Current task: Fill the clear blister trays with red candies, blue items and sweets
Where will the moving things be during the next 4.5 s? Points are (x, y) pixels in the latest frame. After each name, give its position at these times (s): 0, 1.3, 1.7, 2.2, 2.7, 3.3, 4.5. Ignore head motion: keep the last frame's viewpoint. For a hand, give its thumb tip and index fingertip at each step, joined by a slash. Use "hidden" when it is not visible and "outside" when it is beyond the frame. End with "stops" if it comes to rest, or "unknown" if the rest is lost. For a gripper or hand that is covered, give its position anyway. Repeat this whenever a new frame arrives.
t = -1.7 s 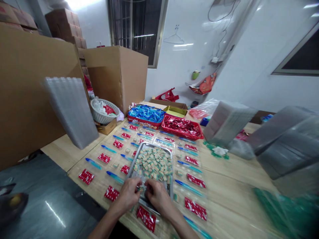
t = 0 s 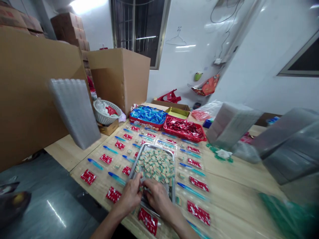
small stack of green-and-beige sweets: (142, 187) (101, 182) (97, 189) hidden hidden (101, 188) (101, 188)
left hand: (138, 193)/(144, 179) (150, 219)/(150, 216) (144, 221)/(141, 217) (144, 223)/(140, 218) (135, 224)/(135, 227) (146, 193)/(149, 192) (144, 194)/(147, 195)
right hand: (149, 193)/(142, 191) (105, 181)/(105, 180) (102, 185)/(99, 187) (102, 184)/(101, 185) (100, 188)/(98, 189) (168, 189)/(163, 188) (160, 200)/(157, 201)

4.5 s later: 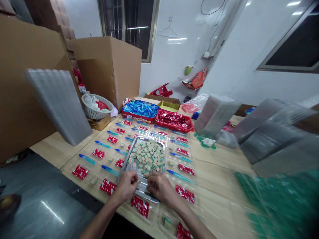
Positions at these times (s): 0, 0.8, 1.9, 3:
left hand: (136, 182)/(139, 183) (144, 188)/(146, 188) (142, 186)/(149, 180) (145, 188)/(153, 179)
right hand: (151, 186)/(148, 187) (157, 184)/(154, 183) (154, 184)/(149, 183) (156, 190)/(151, 187)

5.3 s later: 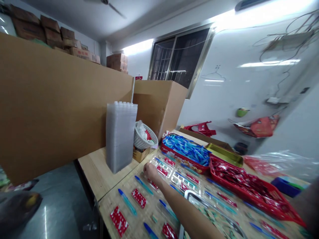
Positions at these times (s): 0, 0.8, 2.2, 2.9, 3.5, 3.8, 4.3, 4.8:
right hand: (144, 172)/(145, 171) (172, 195)/(168, 194) outside outside outside outside outside outside

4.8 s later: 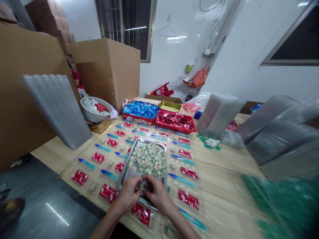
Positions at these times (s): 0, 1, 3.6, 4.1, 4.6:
small stack of green-and-beige sweets: (142, 186) (141, 187) (112, 129) stops
right hand: (148, 193)/(141, 183) (149, 192)/(142, 181) (112, 127)/(114, 126) (113, 129)/(115, 128) (126, 135)/(124, 136)

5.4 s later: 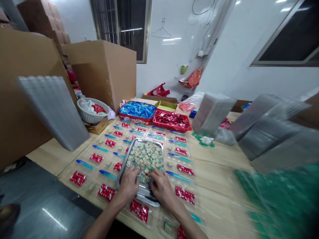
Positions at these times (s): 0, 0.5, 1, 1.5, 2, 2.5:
left hand: (136, 179)/(140, 176) (140, 182)/(143, 180) (137, 186)/(142, 184) (138, 187)/(143, 182) (136, 189)/(143, 180) (137, 188)/(145, 180)
right hand: (153, 183)/(146, 178) (151, 181)/(144, 177) (150, 183)/(144, 181) (148, 190)/(141, 182) (146, 188)/(139, 184) (148, 189)/(143, 184)

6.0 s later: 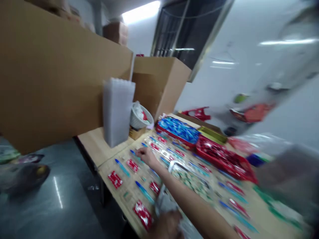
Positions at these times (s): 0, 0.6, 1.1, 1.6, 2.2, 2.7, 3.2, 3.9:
small stack of green-and-beige sweets: hidden hidden hidden hidden (201, 223) (190, 224) (191, 225) (191, 228)
right hand: (138, 155)/(136, 158) (198, 217)/(190, 215) (206, 226)/(199, 227) (201, 227)/(193, 225) (209, 236)/(202, 231) (197, 226)/(191, 224) (200, 238)/(194, 229) outside/(194, 233)

